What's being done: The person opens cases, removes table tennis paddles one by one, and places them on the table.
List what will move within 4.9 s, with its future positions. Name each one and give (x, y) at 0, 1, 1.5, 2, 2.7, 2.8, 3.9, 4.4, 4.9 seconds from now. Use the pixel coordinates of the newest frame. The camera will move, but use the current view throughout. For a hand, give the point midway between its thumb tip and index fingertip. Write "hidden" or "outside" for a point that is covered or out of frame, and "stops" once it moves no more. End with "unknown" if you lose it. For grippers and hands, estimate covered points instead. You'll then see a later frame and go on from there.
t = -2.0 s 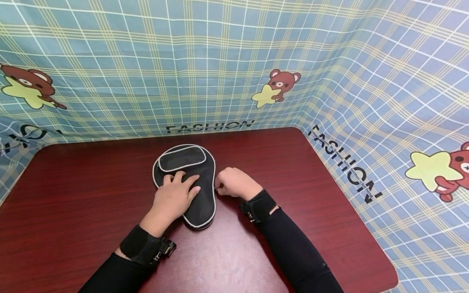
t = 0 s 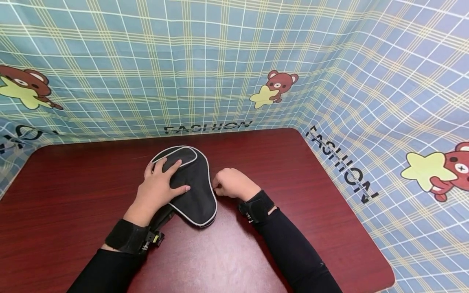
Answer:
left hand: (183, 174) (178, 176) (177, 176) (180, 176) (178, 177) (177, 177) (173, 176) (173, 176) (171, 180)
right hand: (220, 191) (221, 193) (221, 191) (221, 192) (223, 190) (223, 190) (229, 187) (234, 188) (233, 186)

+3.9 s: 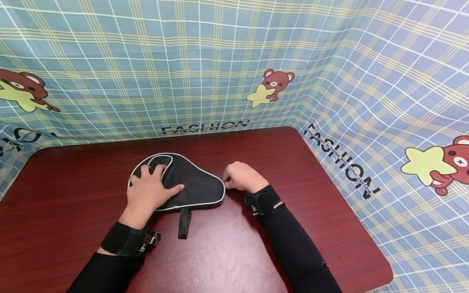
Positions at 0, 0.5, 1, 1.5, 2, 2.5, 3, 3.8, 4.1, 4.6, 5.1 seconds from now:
left hand: (171, 176) (170, 176) (169, 180) (175, 186) (175, 185) (176, 185) (178, 183) (172, 184) stops
right hand: (226, 186) (232, 188) (231, 185) (230, 185) (229, 184) (234, 183) stops

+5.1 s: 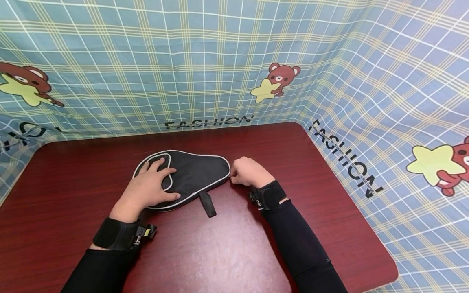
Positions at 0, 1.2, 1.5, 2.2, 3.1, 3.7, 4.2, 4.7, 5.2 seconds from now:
right hand: (238, 179) (229, 186) (229, 186) (234, 177) (212, 166) (212, 167) (213, 170) (213, 174) (210, 173)

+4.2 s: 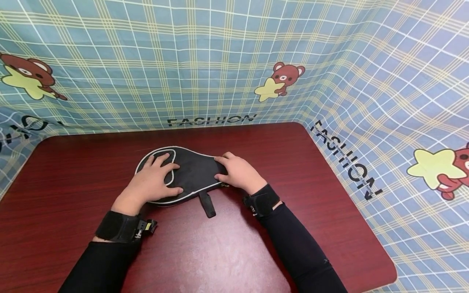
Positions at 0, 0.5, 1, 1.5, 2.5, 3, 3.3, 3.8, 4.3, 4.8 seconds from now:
right hand: (215, 168) (215, 173) (212, 171) (212, 175) (210, 184) (208, 186) (207, 185) (205, 186) (203, 190) (203, 191)

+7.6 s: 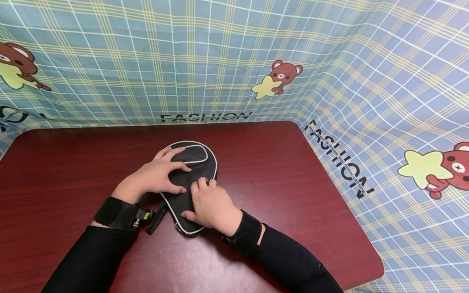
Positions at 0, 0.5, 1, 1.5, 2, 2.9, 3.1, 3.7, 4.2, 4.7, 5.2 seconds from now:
black paddle case with white piping: (188, 184) (189, 187) (189, 190) (188, 194) (189, 194) (189, 193) (188, 194) (188, 193) (188, 192) (186, 191) (185, 190)
left hand: (186, 181) (187, 184) (188, 188) (189, 189) (194, 193) (220, 215) (219, 218) (216, 219) (213, 214) (208, 211) (193, 204)
right hand: (190, 201) (191, 206) (201, 205) (208, 200) (213, 191) (215, 179) (215, 179) (215, 177) (216, 173) (213, 177) (213, 177)

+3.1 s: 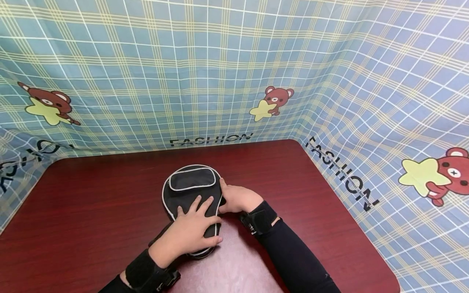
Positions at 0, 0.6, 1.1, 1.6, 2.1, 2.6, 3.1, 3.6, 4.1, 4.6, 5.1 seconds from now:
black paddle case with white piping: (193, 208) (193, 207) (193, 206) (192, 205) (190, 204) (189, 204) (183, 205) (177, 209) (168, 211) (164, 216) (161, 220)
left hand: (222, 230) (219, 231) (216, 226) (211, 223) (196, 215) (188, 215) (178, 203) (155, 190) (126, 182) (112, 189) (123, 198)

